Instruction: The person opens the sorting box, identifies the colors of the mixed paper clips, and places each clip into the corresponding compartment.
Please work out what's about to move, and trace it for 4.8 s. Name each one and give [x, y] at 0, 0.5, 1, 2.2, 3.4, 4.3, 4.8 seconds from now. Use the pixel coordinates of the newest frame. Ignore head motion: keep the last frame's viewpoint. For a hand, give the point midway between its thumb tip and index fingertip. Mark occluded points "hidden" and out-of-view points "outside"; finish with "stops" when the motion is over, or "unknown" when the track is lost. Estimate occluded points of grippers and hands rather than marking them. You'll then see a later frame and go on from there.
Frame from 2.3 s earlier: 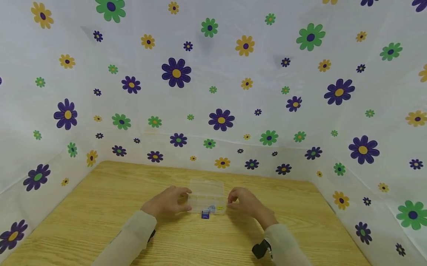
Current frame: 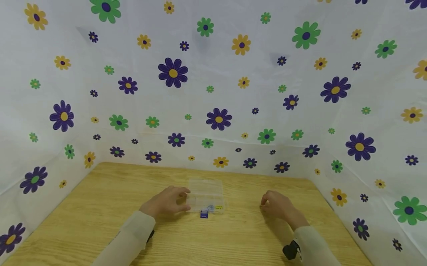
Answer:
green paper clip: hidden [262, 209] hidden [251, 202] [226, 198] [221, 199] [218, 199]
right hand: [262, 205] [263, 210] [262, 207] [250, 202] [231, 196] [223, 196] [223, 197]

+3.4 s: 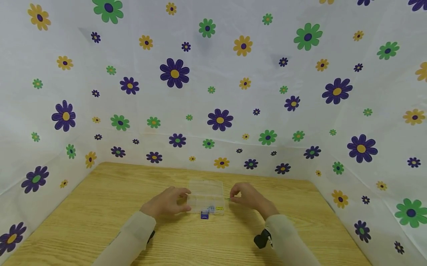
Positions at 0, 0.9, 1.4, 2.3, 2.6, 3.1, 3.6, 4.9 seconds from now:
green paper clip: [227, 199] [222, 200] [218, 200] stops
right hand: [232, 197] [224, 197] [223, 198] [247, 200] [256, 202] [267, 207] stops

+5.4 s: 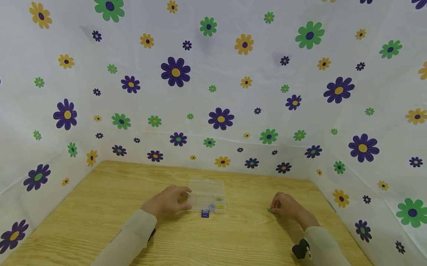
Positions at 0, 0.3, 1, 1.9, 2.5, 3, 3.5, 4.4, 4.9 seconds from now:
green paper clip: [270, 210] [269, 210] [253, 201] [238, 200] [227, 198] [222, 199] stops
right hand: [271, 208] [271, 207] [253, 200] [241, 198] [231, 197] [227, 197] [227, 196] [258, 206] [269, 211]

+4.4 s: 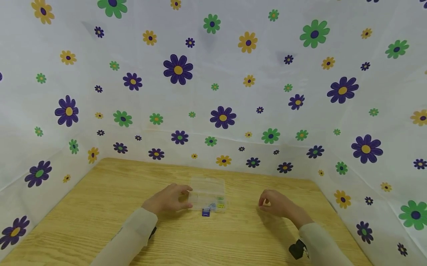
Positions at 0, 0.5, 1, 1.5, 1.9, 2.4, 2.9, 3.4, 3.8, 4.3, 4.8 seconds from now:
green paper clip: [273, 212] [273, 212] [273, 212] [273, 213] [271, 212] [272, 211] [271, 210] [271, 210] [271, 213] [270, 212] [260, 204]
right hand: [259, 205] [270, 211] [274, 213] [273, 213] [273, 213] [272, 213] [273, 212] [271, 211] [272, 211] [271, 210] [261, 203]

